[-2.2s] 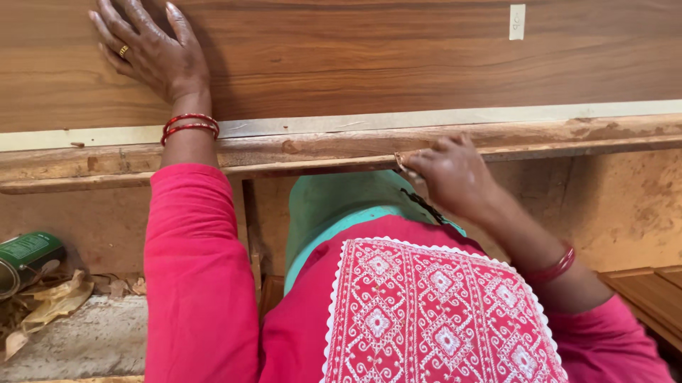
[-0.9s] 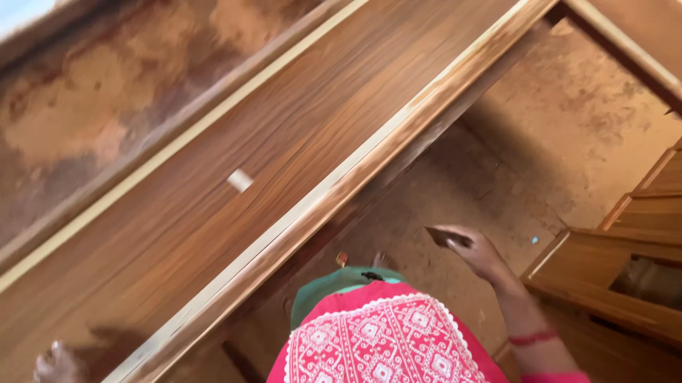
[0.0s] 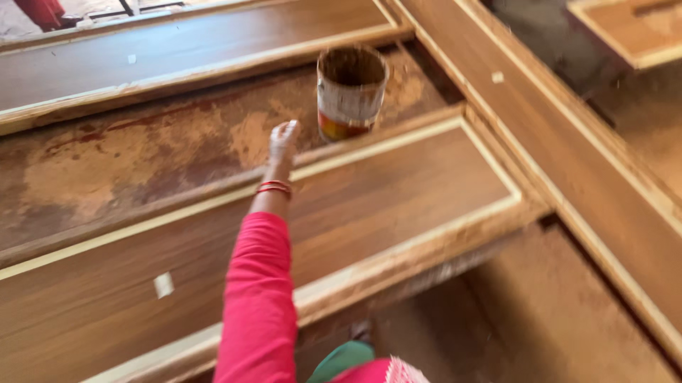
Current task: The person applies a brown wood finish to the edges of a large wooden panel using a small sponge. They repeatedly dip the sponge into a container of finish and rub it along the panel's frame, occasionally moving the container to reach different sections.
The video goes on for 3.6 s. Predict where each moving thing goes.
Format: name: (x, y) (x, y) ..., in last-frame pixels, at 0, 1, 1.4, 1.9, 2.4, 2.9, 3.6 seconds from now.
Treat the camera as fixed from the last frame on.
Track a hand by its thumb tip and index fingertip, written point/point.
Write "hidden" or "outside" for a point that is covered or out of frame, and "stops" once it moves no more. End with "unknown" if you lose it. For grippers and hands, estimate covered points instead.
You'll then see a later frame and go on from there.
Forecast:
small flat finish-stained applicator: hidden (388, 61) (335, 63) (337, 75) (349, 47) (382, 106) (238, 283)
left hand: (295, 112)/(291, 111) (306, 180)/(285, 178) (291, 237)/(267, 236) (294, 234)/(271, 233) (294, 233)/(271, 233) (300, 220)/(275, 221) outside
right hand: (475, 343)/(472, 329) (392, 67)/(386, 61) (335, 70)/(333, 60) (336, 80)/(333, 80) (355, 49)/(347, 42) (389, 104)/(379, 98) (244, 285)/(231, 277)

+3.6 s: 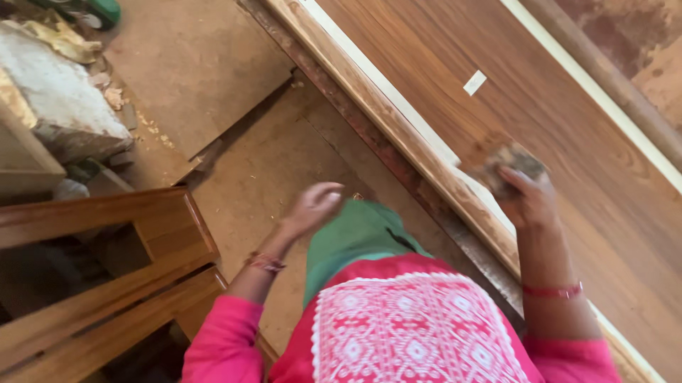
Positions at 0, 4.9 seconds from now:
small flat finish-stained applicator: (505, 166) (284, 16)
right hand: (506, 173)/(510, 156) (288, 25)/(280, 9)

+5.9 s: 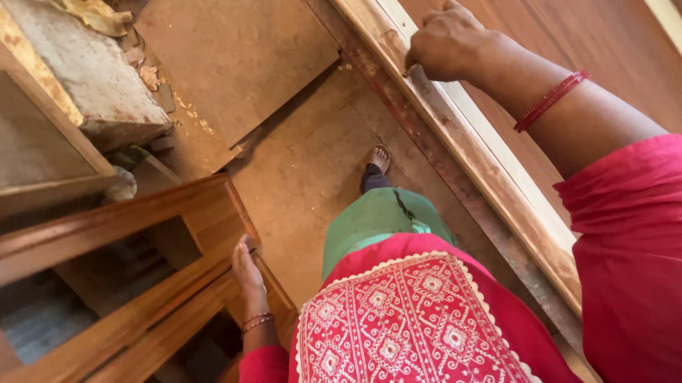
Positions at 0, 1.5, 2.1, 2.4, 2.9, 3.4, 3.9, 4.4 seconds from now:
small flat finish-stained applicator: (411, 70) (497, 195) (541, 257) (559, 279) (590, 318) (665, 317) (645, 296) (610, 366)
left hand: (243, 244)/(248, 235) (340, 321)/(344, 312) (346, 316)/(348, 308) (345, 311)/(348, 304) (347, 315)/(350, 308) (340, 307)/(341, 302) (312, 263)/(313, 263) (323, 235)/(320, 235)
right hand: (429, 61)/(407, 72) (510, 197)/(506, 199) (556, 260)/(553, 259) (576, 282)/(573, 284) (603, 325)/(600, 323) (668, 330)/(646, 316) (648, 311)/(648, 289) outside/(614, 344)

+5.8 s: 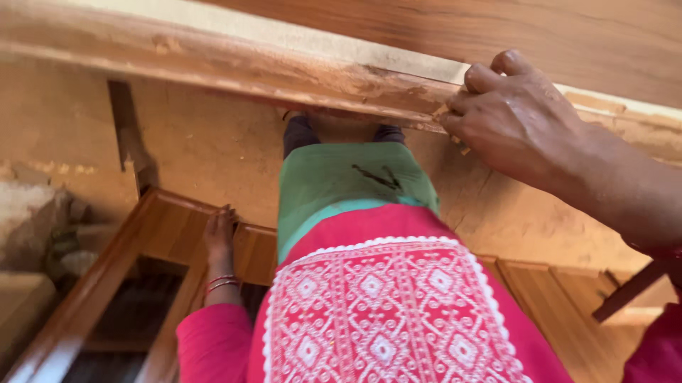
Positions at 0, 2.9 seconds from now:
small flat finish-stained applicator: (452, 126) (421, 80)
left hand: (224, 207)/(227, 202) (208, 219)/(215, 213)
right hand: (473, 139)/(457, 128) (427, 68)/(435, 23)

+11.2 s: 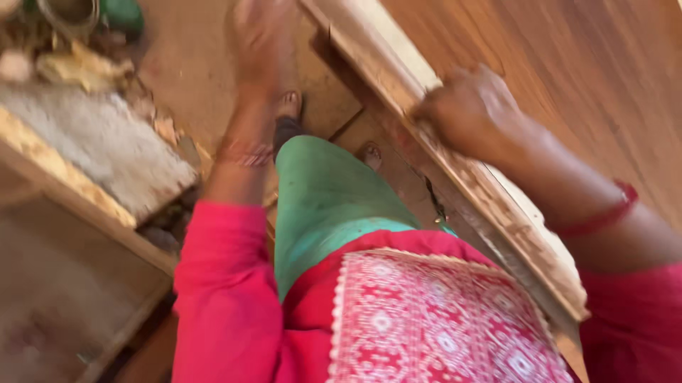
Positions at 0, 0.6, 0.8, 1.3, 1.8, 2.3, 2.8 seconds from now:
small flat finish-stained applicator: (422, 121) (444, 128) (451, 140) (479, 186) (515, 226) (546, 209) (469, 133)
right hand: (435, 123)/(415, 118) (465, 122)/(439, 127) (467, 138)/(448, 136) (494, 183)/(493, 181) (531, 236)/(525, 236) (550, 215)/(534, 198) (465, 137)/(459, 115)

